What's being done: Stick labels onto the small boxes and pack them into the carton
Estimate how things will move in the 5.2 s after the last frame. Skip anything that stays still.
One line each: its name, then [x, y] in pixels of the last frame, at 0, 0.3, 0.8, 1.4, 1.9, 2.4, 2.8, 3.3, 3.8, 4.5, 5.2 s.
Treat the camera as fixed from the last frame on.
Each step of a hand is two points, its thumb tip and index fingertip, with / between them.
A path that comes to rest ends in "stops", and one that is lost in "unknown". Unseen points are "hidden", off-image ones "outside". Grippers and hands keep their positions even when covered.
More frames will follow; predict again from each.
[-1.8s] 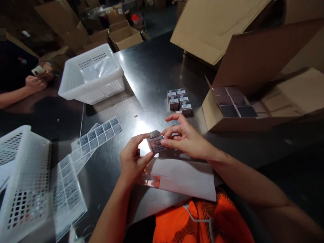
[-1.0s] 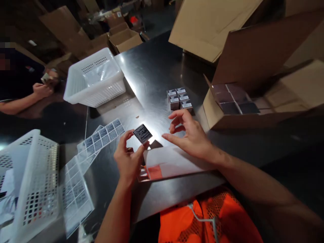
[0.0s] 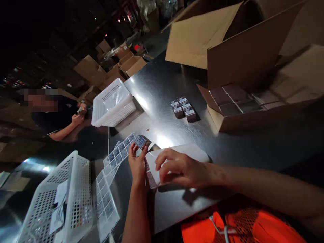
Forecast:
small dark box: [140, 142] [159, 148] [161, 152] [163, 152] [163, 151] [163, 151] [163, 158] [275, 95] hidden hidden hidden
white label backing sheet: [177, 157] [194, 196] [191, 183] [193, 181] [192, 180] [193, 182] [205, 200] [196, 189] [196, 189] [176, 157] [185, 146]
dark square label: hidden [162, 118] [165, 135] [163, 152] [163, 152] [163, 153] hidden hidden hidden hidden hidden
left hand: [146, 146]/[136, 143] [160, 154]/[152, 141] [164, 156]/[155, 145] [164, 157]/[158, 145] [164, 157]/[158, 145] [163, 158]/[158, 146] [168, 162]/[157, 146] [158, 161]/[152, 146] [154, 157]/[148, 147] [143, 147]/[149, 147] [149, 148]/[151, 142]
right hand: [161, 180]/[162, 179] [165, 161]/[165, 122] [169, 148]/[172, 136] [164, 149]/[169, 136] [164, 150]/[170, 137] [164, 148]/[170, 136] [167, 161]/[161, 140] [293, 99]/[270, 87] [228, 124]/[218, 103] [160, 154]/[155, 150] [161, 154]/[158, 154]

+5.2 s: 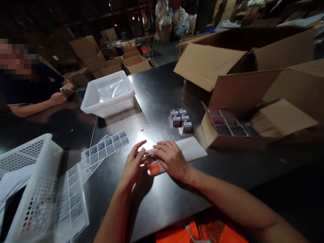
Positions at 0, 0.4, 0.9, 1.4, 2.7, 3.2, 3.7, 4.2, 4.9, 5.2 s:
small dark box: [176, 122] [170, 126] [161, 132] [153, 150] [161, 158] [160, 157] [147, 145] [152, 150] [127, 143] [119, 144]
white label backing sheet: [180, 153] [163, 156] [156, 206] [161, 205] [161, 206] [162, 205] [162, 209] [171, 217] [169, 177] [173, 160]
dark square label: hidden [160, 108] [158, 117] [164, 144] [162, 158] [161, 157] [143, 147] hidden hidden hidden
left hand: [145, 148]/[145, 142] [138, 151]/[140, 146] [147, 151]/[141, 142] [154, 156]/[148, 143] [160, 164]/[159, 150] [160, 164]/[159, 150] [149, 153]/[141, 141] [152, 151]/[146, 147] [137, 145]/[122, 145] [129, 143]/[115, 147]
right hand: [154, 156]/[151, 156] [168, 129]/[161, 118] [166, 136]/[158, 125] [168, 142]/[171, 141] [163, 156]/[167, 138] [163, 153]/[169, 134] [157, 163]/[160, 130] [155, 157]/[157, 140] [157, 156]/[156, 143] [149, 165]/[146, 161]

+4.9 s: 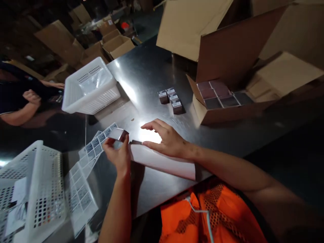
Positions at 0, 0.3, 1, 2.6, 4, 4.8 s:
small dark box: [118, 135] [111, 137] [127, 135] [130, 133] [137, 142] [145, 142]
white label backing sheet: [162, 161] [166, 143] [171, 134] [164, 147] [168, 157] [168, 157]
dark square label: hidden hidden hidden hidden [155, 101] [144, 143]
left hand: [127, 135]/[113, 138] [120, 135]/[107, 142] [133, 133]/[123, 136] [135, 139]/[126, 132] [143, 145]/[132, 138] [146, 147]/[141, 135]
right hand: [145, 143]/[142, 131] [139, 153]/[136, 150] [141, 151]/[142, 157] unknown

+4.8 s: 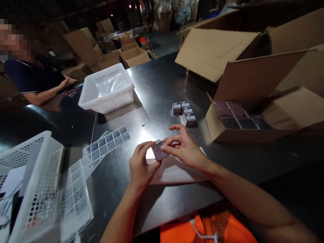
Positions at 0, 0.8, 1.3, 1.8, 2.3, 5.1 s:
small dark box: [159, 151] [160, 150] [162, 152] [295, 89] hidden hidden
white label backing sheet: [175, 170] [175, 170] [175, 170] [175, 170] [172, 159] hidden
left hand: [157, 155]/[155, 143] [159, 155]/[155, 143] [159, 157]/[156, 145] [151, 151]/[141, 137] [142, 144]/[143, 140] unknown
right hand: [161, 147]/[169, 131] [161, 147]/[169, 131] [162, 151]/[169, 131] [288, 103]/[289, 79] [259, 108]/[251, 90] [148, 158]/[151, 152]

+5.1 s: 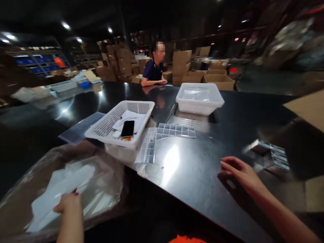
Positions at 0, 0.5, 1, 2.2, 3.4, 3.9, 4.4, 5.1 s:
small dark box: [280, 169] [280, 169] [280, 169] [272, 163] [235, 170] [234, 170] [215, 145] [210, 146]
sheet of dark labels: [176, 130] [176, 131] [186, 130] [194, 185] [194, 185] [194, 185] [194, 185] [206, 168]
dark square label: hidden hidden hidden [273, 150] [254, 169] [249, 170] [224, 145] [218, 144]
right hand: [219, 163]/[220, 162] [189, 124]/[190, 123] [201, 137]/[202, 135] [267, 156]/[314, 148] [260, 170]/[266, 161] [260, 170]/[267, 162] [235, 174]/[244, 167] [226, 177]/[226, 166]

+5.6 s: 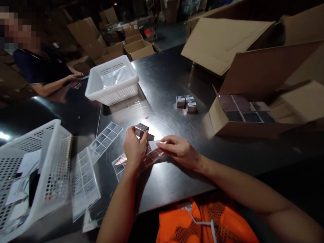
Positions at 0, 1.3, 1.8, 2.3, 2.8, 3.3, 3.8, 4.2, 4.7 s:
small dark box: [141, 131] [151, 127] [169, 141] [169, 141] [168, 140] [170, 145] [298, 81] [271, 95] hidden
sheet of dark labels: [141, 159] [143, 155] [143, 155] [143, 155] [143, 155] [143, 155] [143, 155] [143, 155] [148, 157]
dark square label: hidden [174, 125] [171, 142] [170, 142] [169, 141] [170, 146] hidden hidden hidden
left hand: [146, 130]/[136, 127] [154, 135]/[144, 126] [169, 149]/[162, 135] [169, 149]/[163, 134] [168, 150]/[162, 134] [168, 152]/[164, 136] [161, 143]/[160, 132] [151, 137]/[150, 131] [145, 137]/[145, 135]
right hand: [163, 149]/[155, 147] [180, 122]/[181, 114] [175, 137]/[180, 122] [174, 138]/[180, 123] [173, 137]/[181, 123] [174, 146]/[171, 127] [302, 95]/[304, 77] [277, 100]/[264, 90] [254, 100]/[250, 87]

